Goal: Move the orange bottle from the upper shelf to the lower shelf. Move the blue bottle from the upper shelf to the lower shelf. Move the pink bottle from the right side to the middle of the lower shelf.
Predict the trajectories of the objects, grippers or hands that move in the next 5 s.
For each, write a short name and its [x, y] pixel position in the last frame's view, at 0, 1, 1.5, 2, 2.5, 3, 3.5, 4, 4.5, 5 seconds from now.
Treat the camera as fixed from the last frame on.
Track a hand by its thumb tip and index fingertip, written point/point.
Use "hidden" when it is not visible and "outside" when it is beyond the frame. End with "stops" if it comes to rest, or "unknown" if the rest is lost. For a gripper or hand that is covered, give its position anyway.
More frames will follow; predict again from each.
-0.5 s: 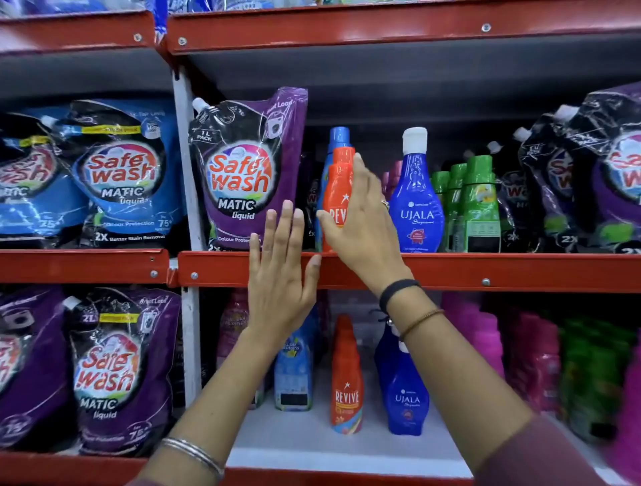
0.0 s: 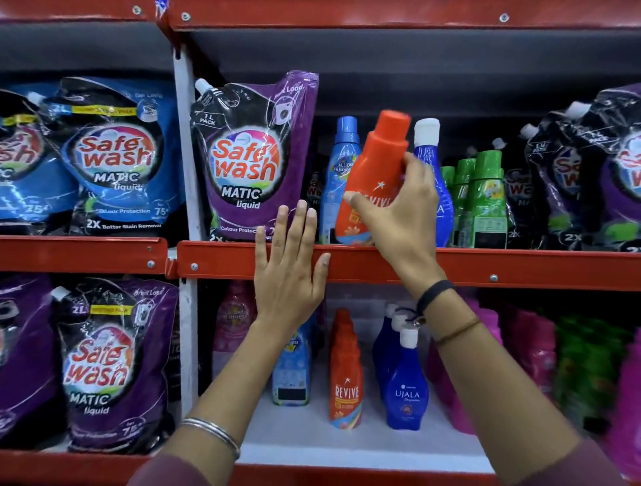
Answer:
orange Revive bottle: [373, 180] [358, 393] [347, 403] stops
blue Ujala bottle: [433, 190] [433, 190] [433, 190] [433, 190] [427, 194] [494, 194] [449, 372] [416, 407] stops
pink Vanish bottle: [627, 411] [627, 411] [627, 411] [627, 411] [627, 411] [627, 411] [627, 411] [627, 411] [627, 411] outside
left hand: [323, 251]/[308, 209] [336, 254]/[326, 215] [335, 253]/[326, 216] [353, 255]/[338, 216] [385, 253]/[368, 215] [385, 254]/[368, 215] [386, 254]/[370, 215] [385, 254]/[371, 215] [386, 253]/[371, 215] [428, 246]/[415, 207]
right hand: [349, 192]/[393, 153] [341, 406]/[367, 366] [331, 417]/[357, 374] [421, 304]/[443, 276] [420, 211]/[433, 193] [486, 213]/[505, 190] [451, 395]/[458, 360] [416, 424]/[424, 396] [432, 410]/[440, 384] [608, 378]/outside

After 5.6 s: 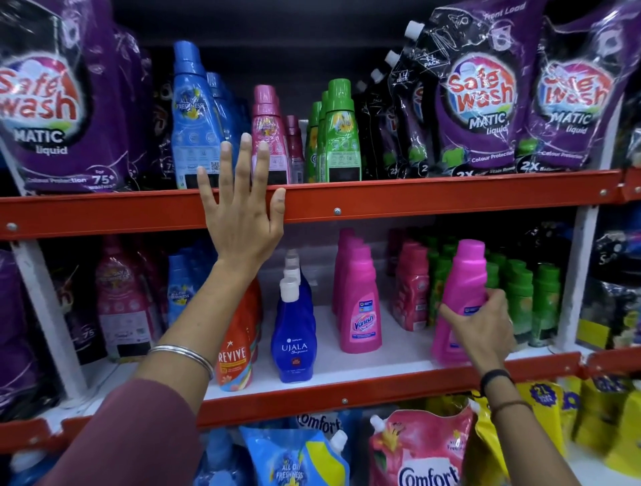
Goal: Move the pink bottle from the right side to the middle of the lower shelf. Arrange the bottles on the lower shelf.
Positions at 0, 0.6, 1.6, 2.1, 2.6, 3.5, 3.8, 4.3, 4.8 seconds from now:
pink Vanish bottle: [462, 303] [360, 308] [370, 314] stops
left hand: [279, 184]/[258, 143] [279, 186]/[260, 145] [368, 323]/[356, 288] [364, 333]/[350, 313] [356, 328]/[348, 309] [272, 338]/[281, 316] [269, 339]/[283, 317] [216, 361]/[230, 329] [188, 347]/[211, 323]
right hand: [438, 306]/[483, 296] [342, 312]/[391, 298] [405, 317]/[393, 309] [404, 318]/[381, 316] [409, 320]/[385, 318] [330, 325]/[310, 323] [334, 328]/[311, 329] [277, 361]/[271, 338] [249, 341]/[246, 334]

